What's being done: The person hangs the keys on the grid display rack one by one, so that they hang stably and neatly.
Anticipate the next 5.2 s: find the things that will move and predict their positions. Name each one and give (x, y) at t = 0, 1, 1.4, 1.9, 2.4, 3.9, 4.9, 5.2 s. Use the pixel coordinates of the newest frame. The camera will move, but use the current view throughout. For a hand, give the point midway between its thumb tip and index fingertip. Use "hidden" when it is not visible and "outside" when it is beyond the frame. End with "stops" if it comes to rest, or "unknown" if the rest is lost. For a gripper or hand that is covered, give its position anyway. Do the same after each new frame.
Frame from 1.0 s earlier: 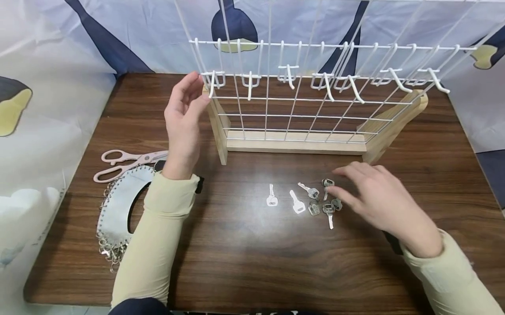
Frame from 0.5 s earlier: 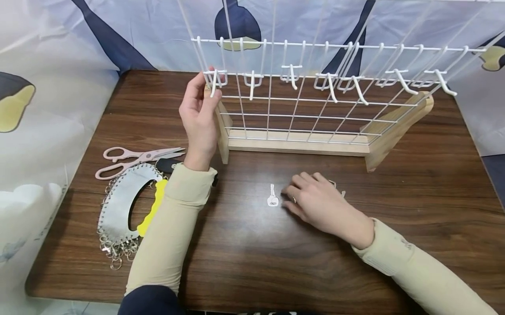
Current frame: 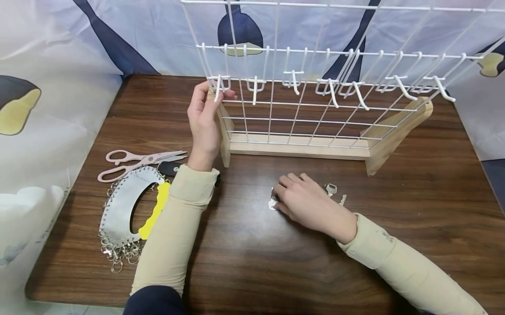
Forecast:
silver key with ring: (272, 202) (272, 202) (272, 201) (272, 196) (262, 189) (215, 122) (213, 116) (219, 114)
right hand: (269, 202) (270, 205) (273, 203) (275, 200) (259, 184) (214, 118) (212, 110) (215, 111)

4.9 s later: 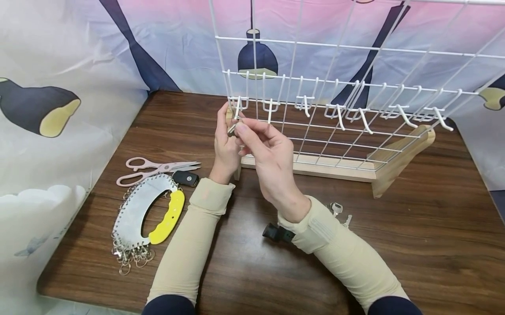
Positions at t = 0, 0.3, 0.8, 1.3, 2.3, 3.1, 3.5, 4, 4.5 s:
silver key with ring: hidden hidden hidden (316, 213) (318, 210) (318, 211) (317, 200) (311, 190) (292, 176)
right hand: (232, 124) (235, 125) (251, 141) (288, 172) (324, 223) (322, 212) (314, 201) (309, 190) (292, 176)

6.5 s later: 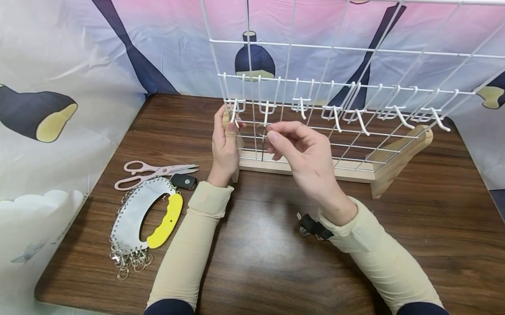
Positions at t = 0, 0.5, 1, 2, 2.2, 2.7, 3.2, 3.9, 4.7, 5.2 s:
right hand: (263, 132) (263, 132) (268, 134) (301, 189) (303, 208) (303, 229) stops

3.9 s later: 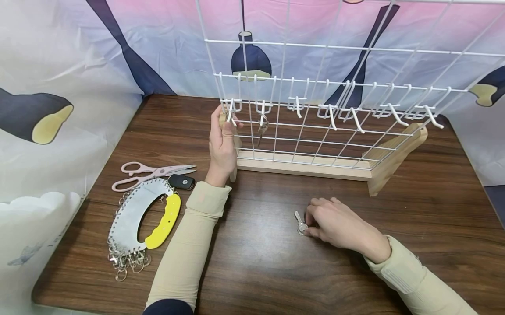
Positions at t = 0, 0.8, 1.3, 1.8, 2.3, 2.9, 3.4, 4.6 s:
shiny silver key with ring: (301, 224) (299, 224) (296, 223) (296, 223) (294, 224) (292, 224) (293, 223) (292, 229)
right hand: (302, 233) (298, 231) (299, 231) (296, 230) (293, 228) (293, 226) (294, 226) (296, 231)

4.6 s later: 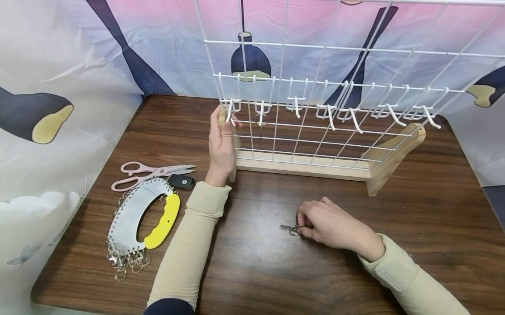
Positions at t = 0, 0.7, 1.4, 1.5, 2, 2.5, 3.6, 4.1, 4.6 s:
shiny silver key with ring: (290, 228) (294, 222) (298, 211) (299, 210) (299, 208) (297, 206) (288, 158) (291, 140) (292, 133)
right hand: (295, 230) (294, 220) (295, 206) (297, 206) (295, 210) (296, 208) (289, 152) (295, 134) (296, 129)

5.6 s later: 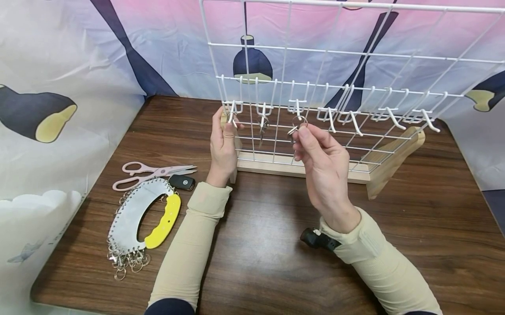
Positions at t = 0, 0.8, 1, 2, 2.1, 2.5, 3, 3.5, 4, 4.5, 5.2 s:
dull silver key with ring: (318, 234) (318, 234) (318, 234) (315, 233) (315, 233) (314, 231) (313, 229) (310, 222) (310, 198) (322, 172) (329, 152)
right hand: (296, 128) (300, 135) (306, 147) (312, 239) (311, 239) (309, 237) (311, 232) (309, 223) (310, 197) (324, 167) (328, 146)

